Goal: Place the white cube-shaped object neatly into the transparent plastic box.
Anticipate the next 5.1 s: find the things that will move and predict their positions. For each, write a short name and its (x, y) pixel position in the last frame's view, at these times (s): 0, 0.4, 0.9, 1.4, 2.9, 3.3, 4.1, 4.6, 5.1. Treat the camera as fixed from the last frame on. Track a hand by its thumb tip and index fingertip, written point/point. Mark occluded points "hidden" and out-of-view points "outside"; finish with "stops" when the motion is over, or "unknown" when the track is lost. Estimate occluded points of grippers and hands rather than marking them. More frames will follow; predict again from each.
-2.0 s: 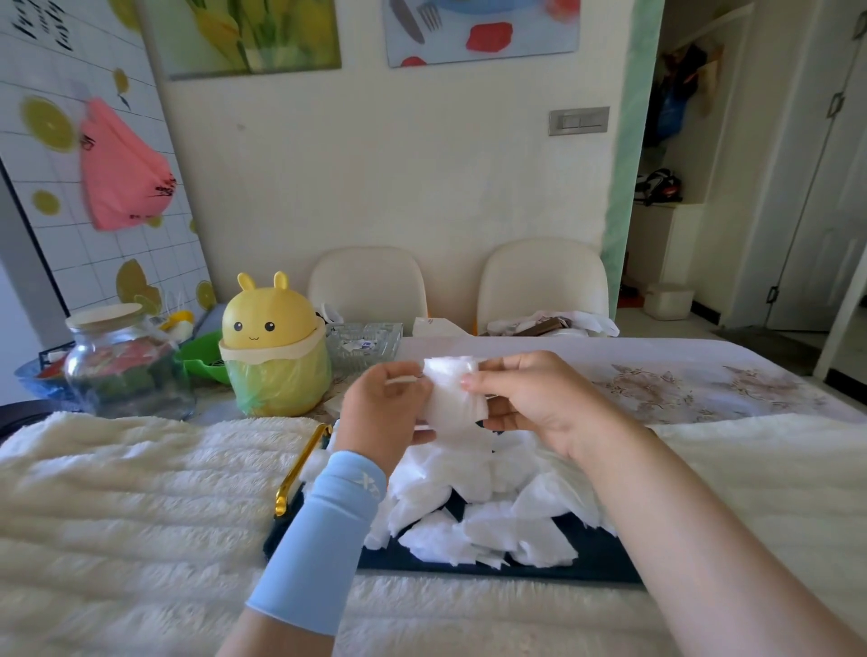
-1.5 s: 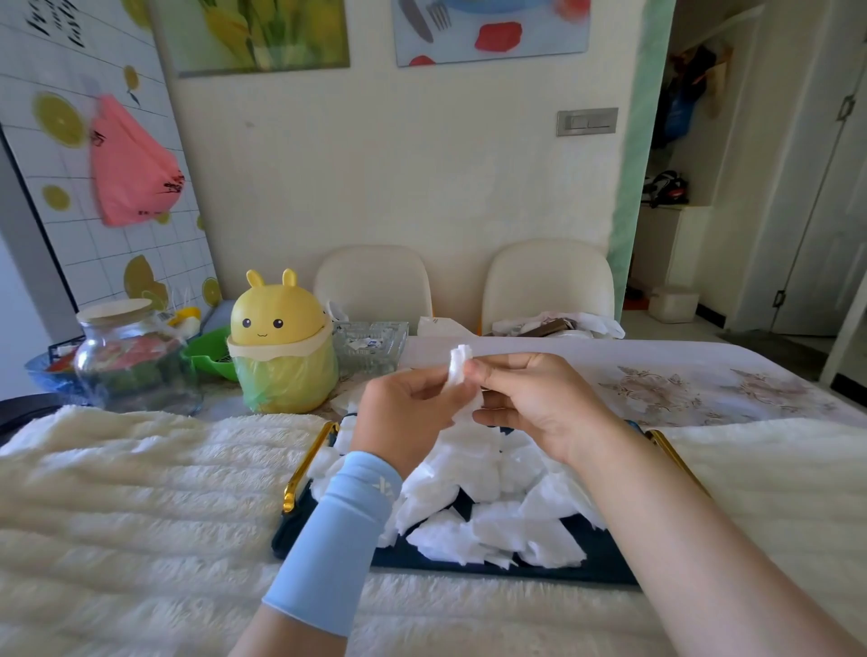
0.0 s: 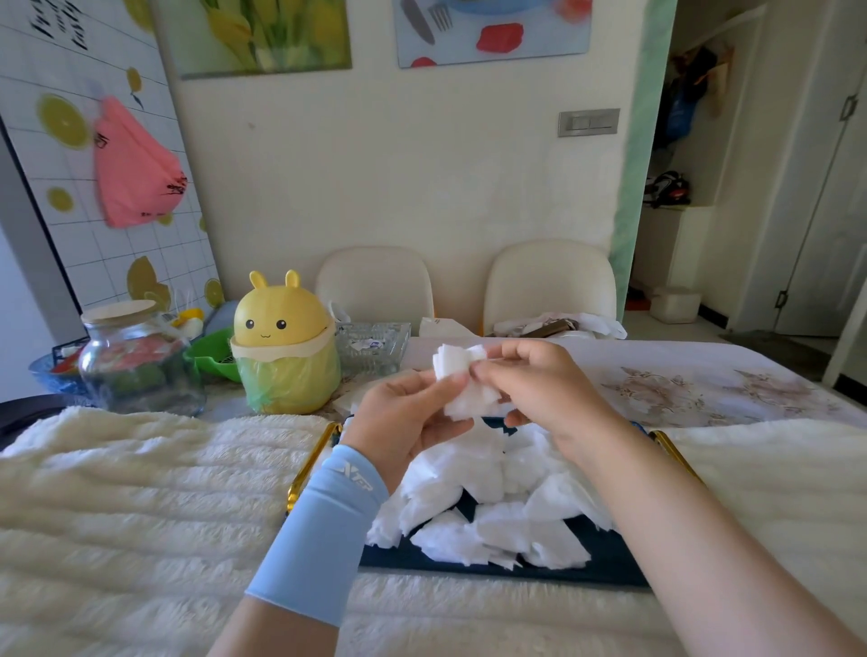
stack of white cotton pads: (462, 378) (397, 372) (408, 377) (427, 377) (427, 382) (430, 380) (463, 382) (438, 384) (414, 380)
white cotton pad: hidden hidden (471, 427) (468, 385) (469, 394) (469, 390) hidden hidden hidden
left hand: (460, 371)/(470, 382) (397, 380)/(399, 376) (402, 381)/(405, 377) (434, 367)/(437, 375) (438, 381)/(448, 381) (433, 364)/(449, 370) (457, 374)/(467, 384) (434, 383)/(437, 387) (407, 382)/(408, 385)
right hand: (473, 365)/(476, 354) (461, 436)/(444, 423) (477, 420)/(460, 414) (484, 386)/(459, 372) (467, 376)/(467, 369) (461, 377)/(468, 367) (462, 370)/(474, 358) (467, 365)/(466, 363) (470, 423)/(478, 411)

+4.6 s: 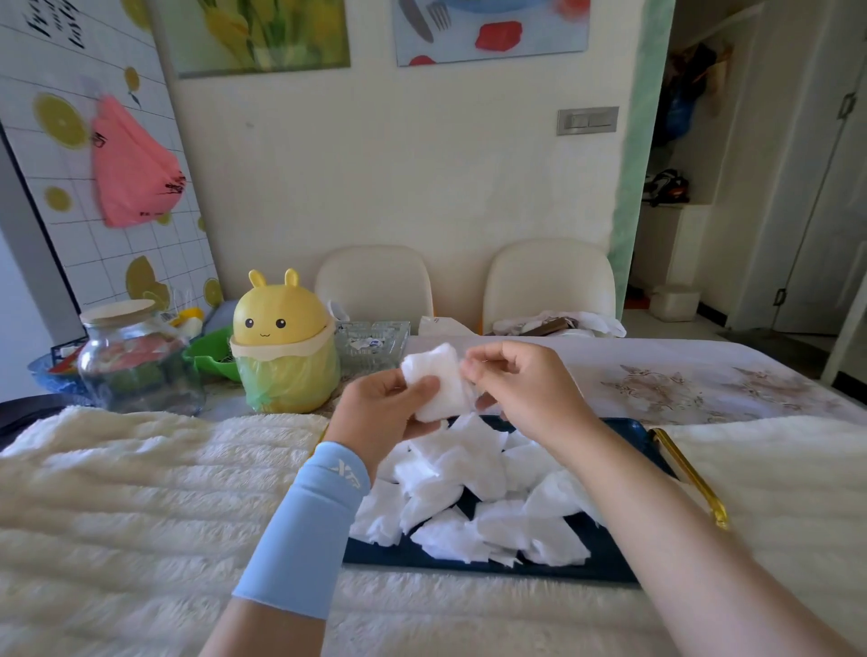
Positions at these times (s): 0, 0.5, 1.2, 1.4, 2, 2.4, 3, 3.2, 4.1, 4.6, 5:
stack of white cotton pads: (438, 382) (414, 378) (462, 384) (465, 385) (465, 387) (467, 393) (479, 403) (494, 386) (539, 381) hidden hidden
white cotton pad: hidden hidden (480, 383) (478, 382) (500, 334) (475, 391) hidden hidden hidden hidden hidden
left hand: (434, 381)/(437, 385) (406, 381)/(408, 383) (446, 379)/(457, 385) (444, 365)/(463, 379) (441, 374)/(449, 387) (446, 379)/(461, 384) (477, 408)/(474, 395) (491, 388)/(477, 362) (516, 377)/(516, 358) (520, 389)/(505, 356) (499, 392)/(498, 356)
right hand: (467, 363)/(466, 361) (470, 421)/(478, 409) (464, 367)/(469, 353) (465, 368)/(470, 352) (505, 312)/(509, 298) (463, 372)/(472, 358) (474, 398)/(465, 389) (489, 378)/(486, 376) (537, 371)/(546, 351) (533, 376)/(528, 379) (501, 379)/(509, 361)

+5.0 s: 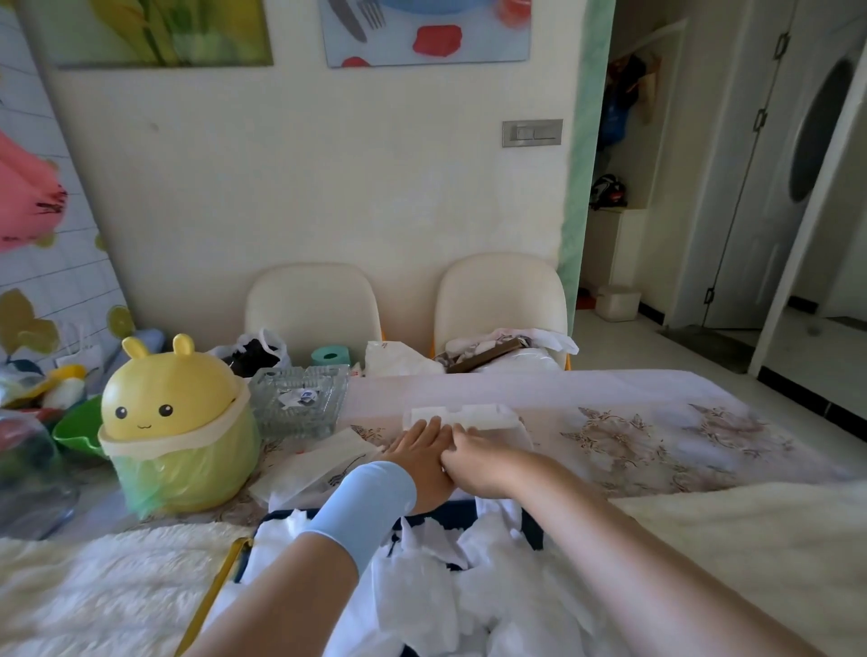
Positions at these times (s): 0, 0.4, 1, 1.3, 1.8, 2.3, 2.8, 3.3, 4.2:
stack of white cotton pads: hidden hidden hidden (460, 502) (393, 492) (374, 511) (406, 531) (399, 516) (416, 540)
white cotton pad: hidden hidden hidden hidden (485, 534) (443, 514) (413, 530) (409, 515) (423, 540)
left hand: (449, 468)/(447, 419) (457, 463)/(436, 405) (442, 491)/(448, 462) (447, 496)/(442, 492) (390, 501)/(393, 496) (365, 508)/(373, 506) (375, 505)/(404, 518) (372, 509)/(390, 512) (401, 524)/(418, 529)
right hand: (451, 455)/(460, 423) (459, 442)/(458, 415) (476, 509)/(478, 518) (450, 471)/(448, 477) (472, 543)/(495, 557) (434, 475)/(427, 483) (404, 492)/(400, 497) (414, 489)/(427, 487) (411, 534)/(408, 477)

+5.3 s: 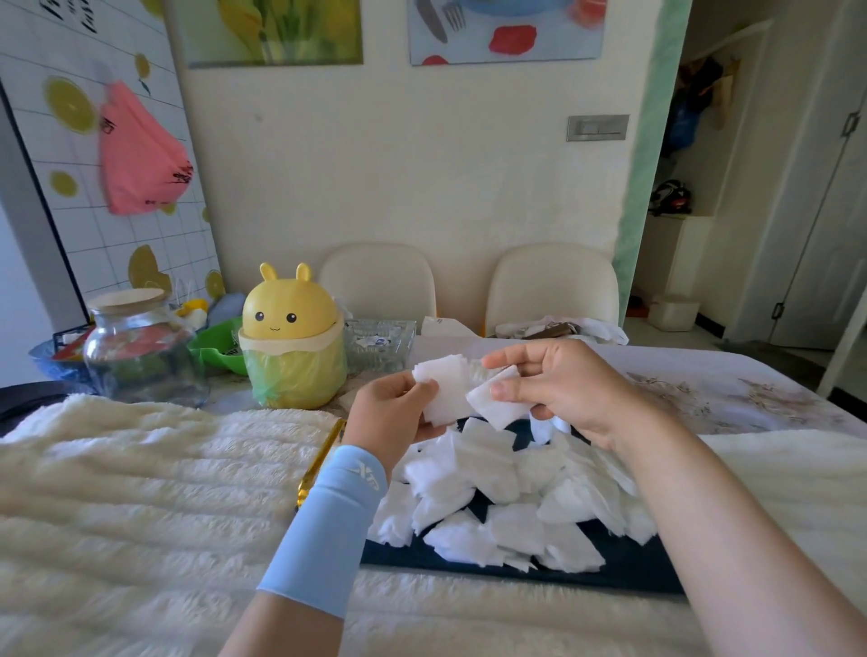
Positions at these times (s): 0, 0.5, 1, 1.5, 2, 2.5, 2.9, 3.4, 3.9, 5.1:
stack of white cotton pads: (443, 387) (478, 415) (468, 413) (425, 385) (434, 384) (462, 388) (436, 390) (420, 390) (459, 406) (424, 387)
white cotton pad: (499, 397) (492, 415) hidden hidden hidden hidden hidden hidden hidden hidden
white cotton pad: hidden hidden hidden (481, 433) (466, 376) (466, 387) hidden hidden hidden hidden
white cotton pad: hidden hidden hidden hidden hidden hidden hidden (481, 456) (485, 405) hidden
left hand: (430, 385)/(440, 389) (467, 405)/(477, 412) (465, 423)/(469, 406) (414, 378)/(419, 383) (433, 379)/(443, 381) (438, 377)/(457, 382) (434, 398)/(435, 392) (408, 377)/(405, 382) (463, 390)/(469, 402) (418, 380)/(423, 383)
right hand: (491, 391)/(480, 368) (477, 409)/(455, 362) (477, 372)/(479, 370) (493, 430)/(490, 456) (472, 379)/(469, 371) (463, 381)/(476, 381) (474, 385)/(481, 369) (463, 447)/(464, 433) (468, 395)/(458, 357) (487, 475)/(467, 449)

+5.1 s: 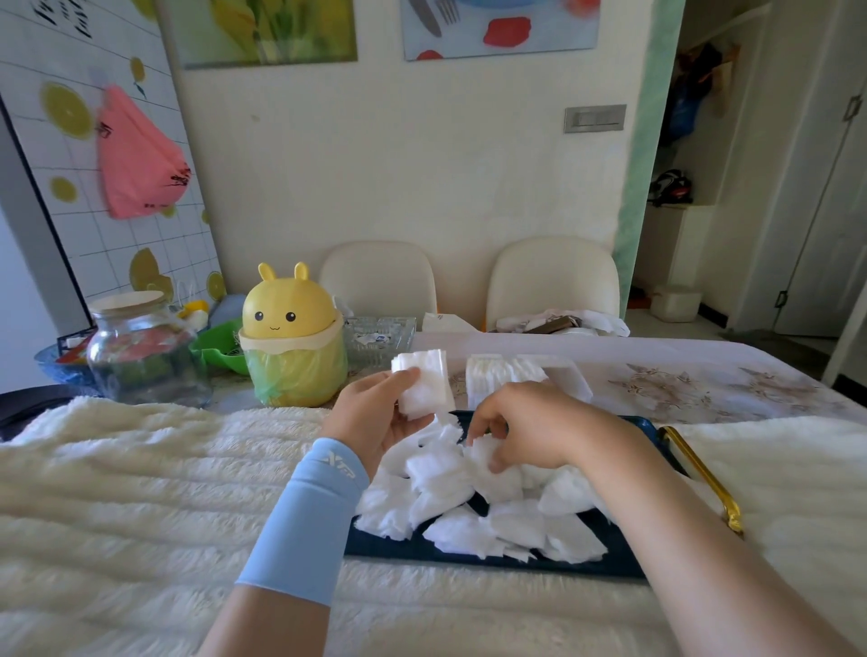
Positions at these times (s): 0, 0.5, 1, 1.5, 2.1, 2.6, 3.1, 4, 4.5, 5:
stack of white cotton pads: (423, 382) (427, 390) (452, 381) (431, 382) (458, 381) (437, 381) (468, 385) (535, 314) (564, 352) (535, 363)
white cotton pad: (493, 469) (487, 408) (469, 381) (477, 360) (472, 378) (481, 357) hidden hidden hidden hidden
left hand: (417, 375)/(421, 379) (421, 380)/(424, 391) (451, 376)/(454, 379) (433, 374)/(434, 381) (464, 383)/(458, 377) (426, 367)/(427, 373) (473, 390)/(465, 385) (539, 329)/(508, 289) (551, 358)/(533, 366) (542, 374)/(533, 349)
right hand: (487, 468)/(467, 442) (481, 392)/(475, 386) (463, 363)/(478, 360) (484, 345)/(495, 344) (462, 360)/(478, 344) (481, 348)/(495, 349) (461, 372)/(475, 339) (530, 314)/(532, 310) (567, 358)/(575, 348) (554, 368)/(557, 363)

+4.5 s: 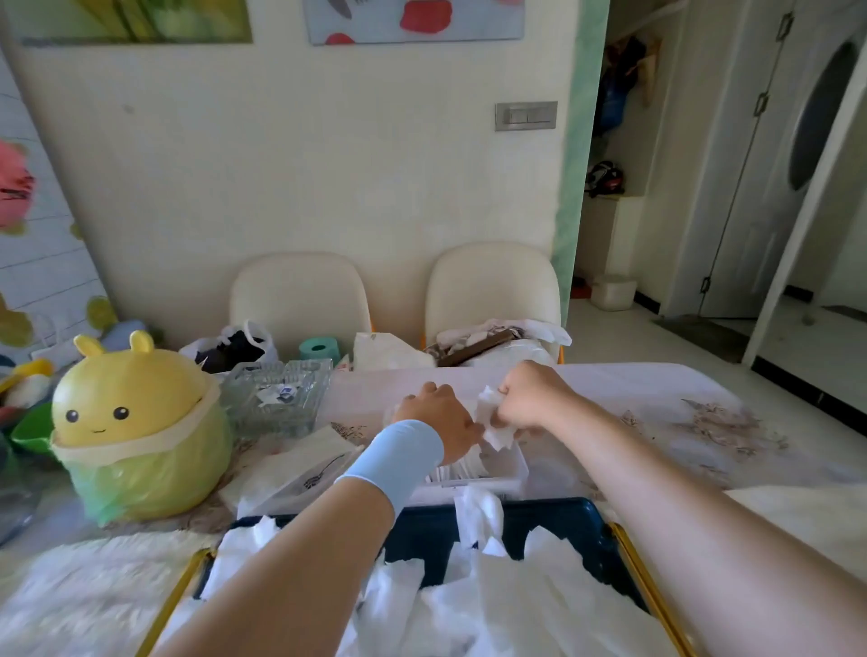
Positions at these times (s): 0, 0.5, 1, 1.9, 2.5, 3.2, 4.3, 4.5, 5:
stack of white cotton pads: (494, 417) (463, 431) hidden hidden hidden hidden hidden hidden hidden
white cotton pad: hidden hidden hidden (544, 555) (505, 539) (400, 598) (378, 554) (371, 551) (365, 579)
left hand: (479, 427)/(461, 431) (469, 448)/(460, 411) (438, 452)/(430, 407) (541, 586)/(526, 544) (489, 515)/(482, 507) (405, 627)/(391, 575) (338, 548)/(355, 543) (328, 548)/(353, 536) (329, 553)/(360, 543)
right hand: (498, 424)/(507, 413) (484, 437)/(488, 430) (478, 425)/(485, 439) (575, 542)/(503, 535) (494, 488)/(493, 488) (396, 597)/(390, 552) (377, 540)/(387, 522) (380, 517)/(385, 509) (355, 552)/(362, 544)

